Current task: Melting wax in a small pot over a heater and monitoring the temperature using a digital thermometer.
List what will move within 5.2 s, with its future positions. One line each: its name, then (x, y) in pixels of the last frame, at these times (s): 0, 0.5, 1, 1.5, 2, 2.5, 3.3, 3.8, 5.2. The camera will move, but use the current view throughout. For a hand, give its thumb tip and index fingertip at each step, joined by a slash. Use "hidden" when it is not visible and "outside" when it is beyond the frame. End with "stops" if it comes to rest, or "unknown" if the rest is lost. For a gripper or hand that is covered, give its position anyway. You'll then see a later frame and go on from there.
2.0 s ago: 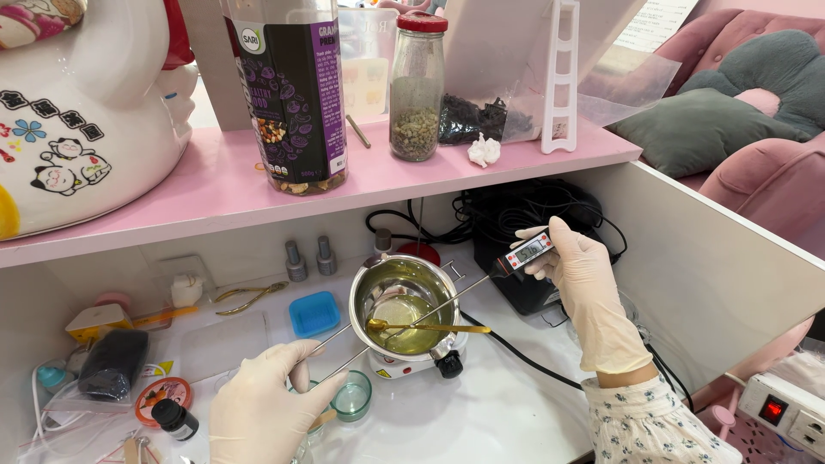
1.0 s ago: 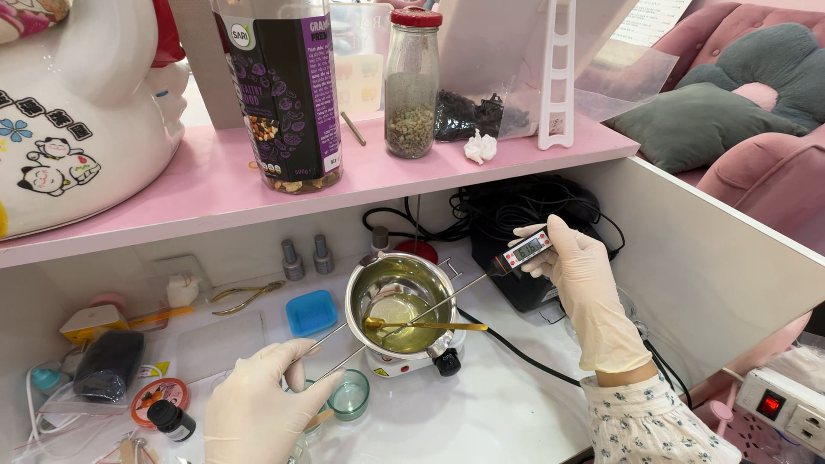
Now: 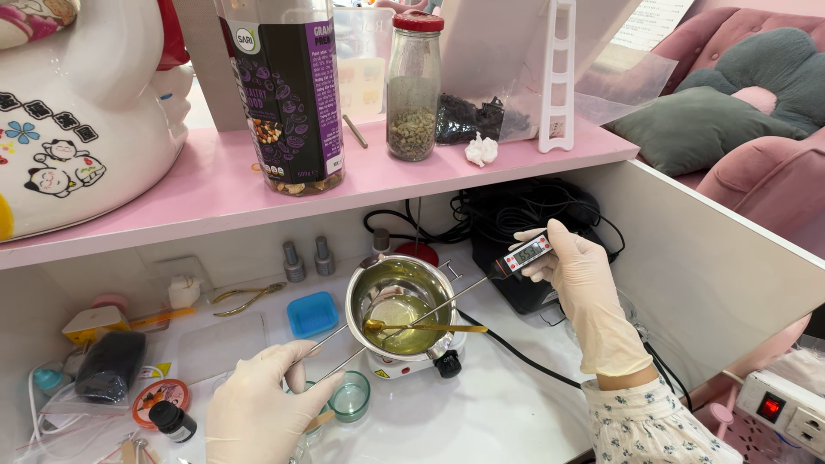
small steel melting pot with wire handle: (401, 308) (398, 308) (397, 309) (397, 308) (398, 308) (398, 307) (397, 306) (398, 304) (380, 299)
digital probe thermometer: (523, 255) (522, 254) (520, 256) (520, 256) (520, 257) (521, 257) (522, 256) (522, 255) (506, 248)
left hand: (335, 381)/(314, 354) (334, 382)/(312, 354) (333, 384)/(313, 355) (335, 384)/(308, 354) (335, 381)/(312, 353) (334, 380)/(312, 353) (336, 380)/(313, 351) (336, 378)/(315, 350) (317, 371)/(297, 345)
right hand: (554, 222)/(523, 238) (552, 221)/(521, 238) (547, 223)/(519, 239) (547, 224)/(518, 239) (550, 224)/(519, 240) (549, 225)/(520, 241) (551, 224)/(521, 239) (551, 223)/(523, 238) (536, 215)/(513, 228)

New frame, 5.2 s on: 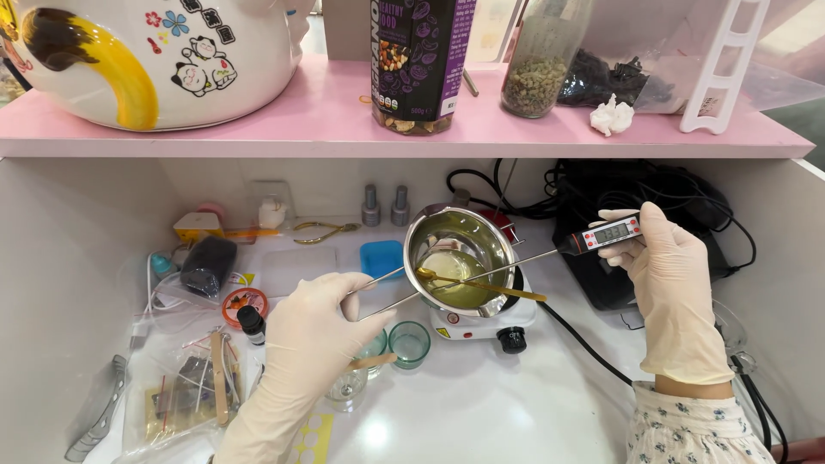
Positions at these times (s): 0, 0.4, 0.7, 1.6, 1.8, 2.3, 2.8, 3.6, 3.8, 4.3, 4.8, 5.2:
small steel melting pot with wire handle: (459, 260) (438, 260) (427, 258) (389, 248) (384, 245) (388, 250) (396, 257) stops
digital probe thermometer: (602, 236) (581, 233) (568, 230) (530, 220) (527, 221) (535, 230) (542, 236) stops
left hand: (388, 316)/(371, 288) (362, 320)/(350, 289) (350, 322)/(338, 289) (311, 319)/(299, 287) (307, 317)/(297, 286) (313, 323)/(300, 293) (322, 331)/(312, 299) (323, 329)/(315, 298) (328, 328)/(318, 296) stops
right hand: (650, 205)/(614, 215) (625, 203)/(591, 213) (611, 201)/(576, 212) (569, 191)/(539, 202) (568, 196)/(538, 206) (581, 203)/(545, 210) (586, 211)/(553, 210) (571, 215)/(548, 207) (570, 214)/(548, 207) (584, 211)/(550, 206) stops

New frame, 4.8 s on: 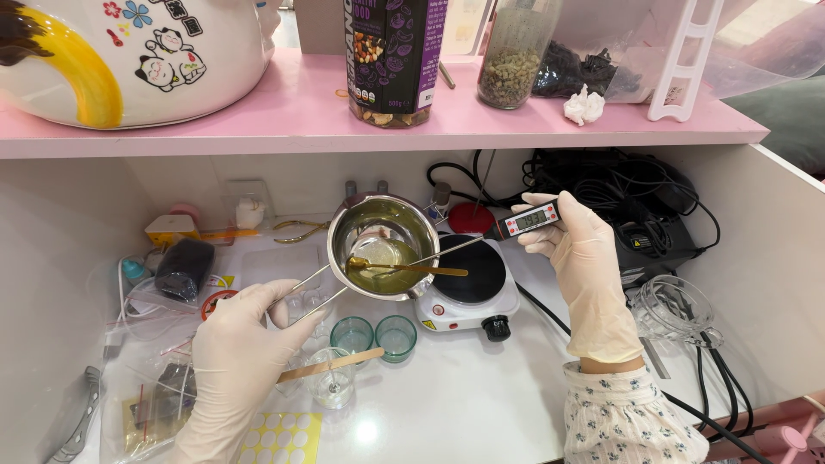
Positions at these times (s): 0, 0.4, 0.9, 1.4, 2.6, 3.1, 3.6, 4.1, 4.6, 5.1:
left hand: (313, 318)/(301, 290) (313, 317)/(301, 289) (314, 318)/(305, 291) (316, 319)/(306, 289) (326, 310)/(314, 279) (321, 308)/(310, 277) stops

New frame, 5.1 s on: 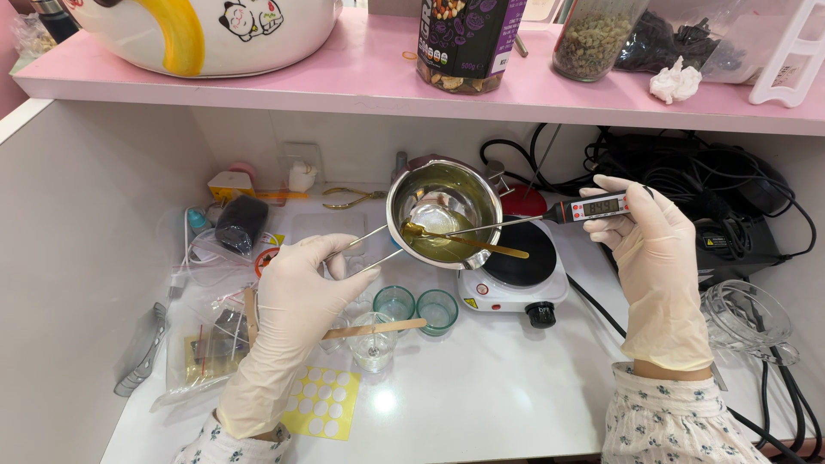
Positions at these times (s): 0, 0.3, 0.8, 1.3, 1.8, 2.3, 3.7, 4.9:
digital probe thermometer: (594, 208) (596, 207) (619, 204) (607, 204) stops
right hand: (635, 189)/(607, 177) (636, 189)/(608, 177) (648, 186)/(636, 171) (635, 185)/(621, 169) stops

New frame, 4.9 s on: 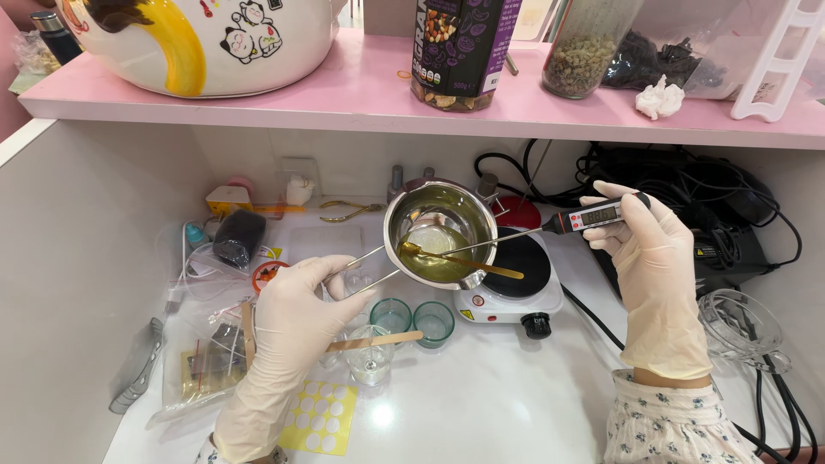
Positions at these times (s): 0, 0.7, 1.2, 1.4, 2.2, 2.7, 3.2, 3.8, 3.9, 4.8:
small steel melting pot with wire handle: (440, 235) (440, 236) (441, 236) (446, 237) (490, 257) (499, 264) (501, 265) (498, 253) stops
digital probe thermometer: (592, 217) (589, 218) (592, 221) (598, 222) (656, 240) (668, 246) (664, 247) (664, 238) stops
left hand: (365, 296)/(353, 261) (366, 297)/(353, 264) (366, 298)/(354, 263) (371, 299)/(358, 263) (407, 317)/(399, 280) (418, 327)/(406, 288) (419, 328)/(409, 290) (416, 314)/(406, 278) stops
right hand: (629, 201)/(605, 183) (622, 215)/(605, 180) (625, 209)/(608, 186) (631, 211)/(614, 187) (696, 230)/(672, 198) (707, 236)/(682, 207) (704, 238)/(678, 209) (708, 226)/(678, 200) stops

